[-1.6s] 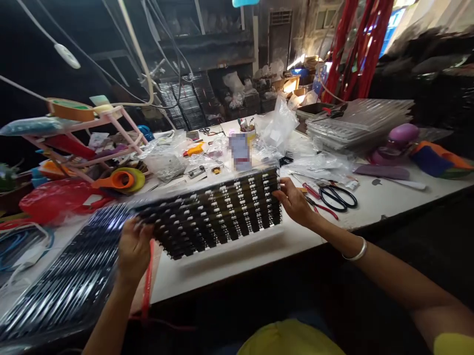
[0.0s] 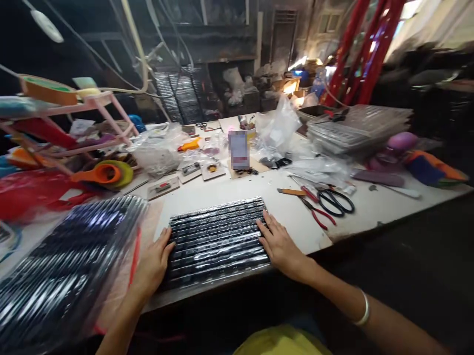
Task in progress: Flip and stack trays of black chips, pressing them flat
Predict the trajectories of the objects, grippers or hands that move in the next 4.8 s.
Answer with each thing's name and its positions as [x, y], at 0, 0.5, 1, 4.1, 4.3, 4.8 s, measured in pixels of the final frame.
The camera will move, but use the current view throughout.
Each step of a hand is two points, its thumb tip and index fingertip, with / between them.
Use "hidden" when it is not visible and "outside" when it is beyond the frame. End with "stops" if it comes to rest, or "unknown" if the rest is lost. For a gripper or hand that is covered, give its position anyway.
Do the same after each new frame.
clear tray of black chips: [217, 243] [266, 266] [362, 297] hidden hidden hidden
clear tray of black chips: [67, 266] hidden hidden [223, 248] stops
clear plastic tray cover: [67, 263] hidden hidden [218, 248] [222, 245] [217, 246]
right hand: [258, 239]/[254, 221] [344, 302]/[329, 278] [418, 268]/[411, 269] [269, 236]/[273, 226] [271, 238]/[274, 223] [267, 230]/[262, 215]

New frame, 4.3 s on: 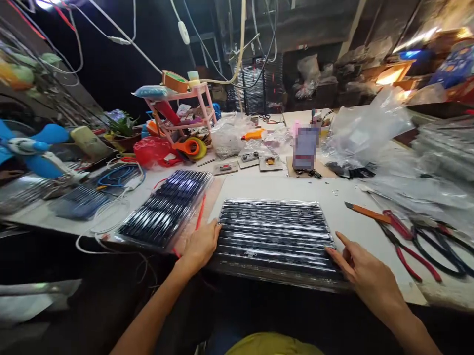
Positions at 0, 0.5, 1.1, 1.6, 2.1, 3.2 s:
clear tray of black chips: [274, 237] [272, 237] [274, 236] [272, 235] [269, 233] [283, 263]
clear plastic tray cover: [274, 234] [272, 234] [163, 212] [166, 209] stops
left hand: [220, 229]/[220, 224] [216, 232]/[217, 221] [134, 232]/[127, 228] [224, 210]/[227, 204] [224, 213]/[221, 204] [212, 244]/[218, 240]
right hand: [328, 250]/[332, 237] [326, 240]/[321, 222] [339, 245]/[335, 229] [339, 249]/[334, 235] [339, 233]/[328, 221] [367, 251]/[342, 251]

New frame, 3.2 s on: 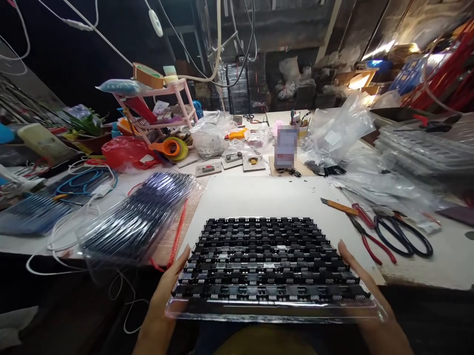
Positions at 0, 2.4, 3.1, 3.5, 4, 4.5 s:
clear tray of black chips: [267, 261] [269, 250] [257, 246] [252, 246] [257, 244] [260, 240]
left hand: [194, 250]/[201, 244] [206, 244]/[204, 223] [206, 243]/[203, 225] [204, 248]/[200, 225] [214, 241]/[210, 221] [208, 236]/[208, 224]
right hand: [339, 244]/[319, 245] [324, 237]/[314, 231] [314, 229]/[302, 224] [316, 228]/[308, 223] [318, 229]/[309, 224] [321, 231]/[313, 224]

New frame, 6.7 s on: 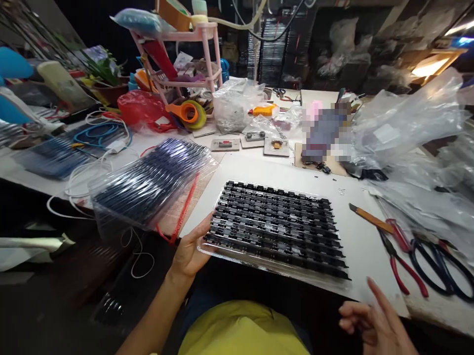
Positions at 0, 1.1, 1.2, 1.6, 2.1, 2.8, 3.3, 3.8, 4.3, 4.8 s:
clear tray of black chips: [274, 225] [274, 225] [273, 222] [269, 219] [273, 207] [273, 207] [275, 212] [276, 210] [275, 208] [273, 207]
left hand: [213, 222]/[219, 206] [215, 223]/[215, 202] [216, 222]/[215, 201] [217, 223]/[216, 201] [212, 215]/[210, 196] [216, 217]/[215, 199] [218, 219]/[218, 199] [207, 213]/[221, 205] [206, 214]/[216, 204] [205, 215]/[215, 201]
right hand: [365, 298]/[358, 279] [362, 255]/[350, 251] [359, 254]/[351, 245] [354, 245]/[346, 235] [349, 235]/[342, 223] [346, 236]/[337, 226] [356, 241]/[341, 228] [351, 244]/[341, 231] stops

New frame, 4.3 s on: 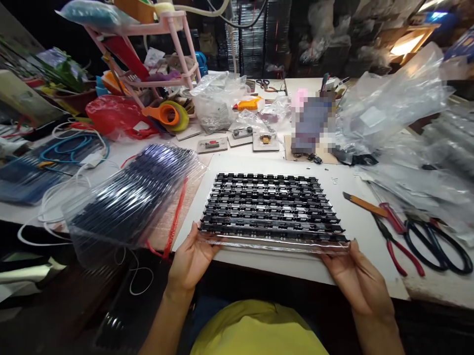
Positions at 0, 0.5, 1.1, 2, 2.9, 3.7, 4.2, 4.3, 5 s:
clear tray of black chips: [270, 208] [267, 207] [269, 206] [270, 205] [275, 208] [256, 224] [257, 229] [251, 230] [267, 226]
left hand: [198, 224]/[208, 212] [198, 224]/[205, 209] [199, 221]/[214, 219] [191, 221]/[210, 220] [196, 222]/[210, 231] [196, 235]/[197, 218] [217, 232]/[211, 210] [223, 213]/[218, 194] [205, 200]/[207, 187]
right hand: [349, 237]/[341, 225] [350, 234]/[342, 223] [351, 239]/[342, 229] [361, 240]/[337, 240] [359, 243]/[337, 242] [283, 305]/[274, 322] [316, 242]/[302, 233] [303, 276]/[287, 262] [358, 263]/[342, 247]

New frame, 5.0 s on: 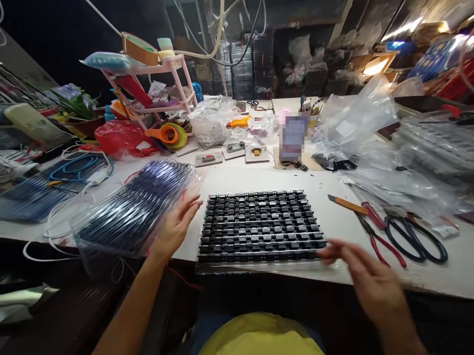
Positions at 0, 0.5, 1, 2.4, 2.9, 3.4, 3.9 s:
clear tray of black chips: [259, 228] [261, 227] [259, 224] [263, 218] [260, 223] stops
left hand: [202, 206]/[204, 195] [205, 206]/[205, 199] [202, 197]/[204, 192] [194, 195]/[196, 185] [197, 195]/[202, 187] [201, 194]/[205, 188] [197, 195]/[200, 187]
right hand: [337, 254]/[325, 242] [325, 216]/[320, 212] [320, 203]/[313, 195] [340, 206]/[331, 196] [327, 206]/[318, 201] [326, 207]/[317, 202] [333, 205]/[322, 200]

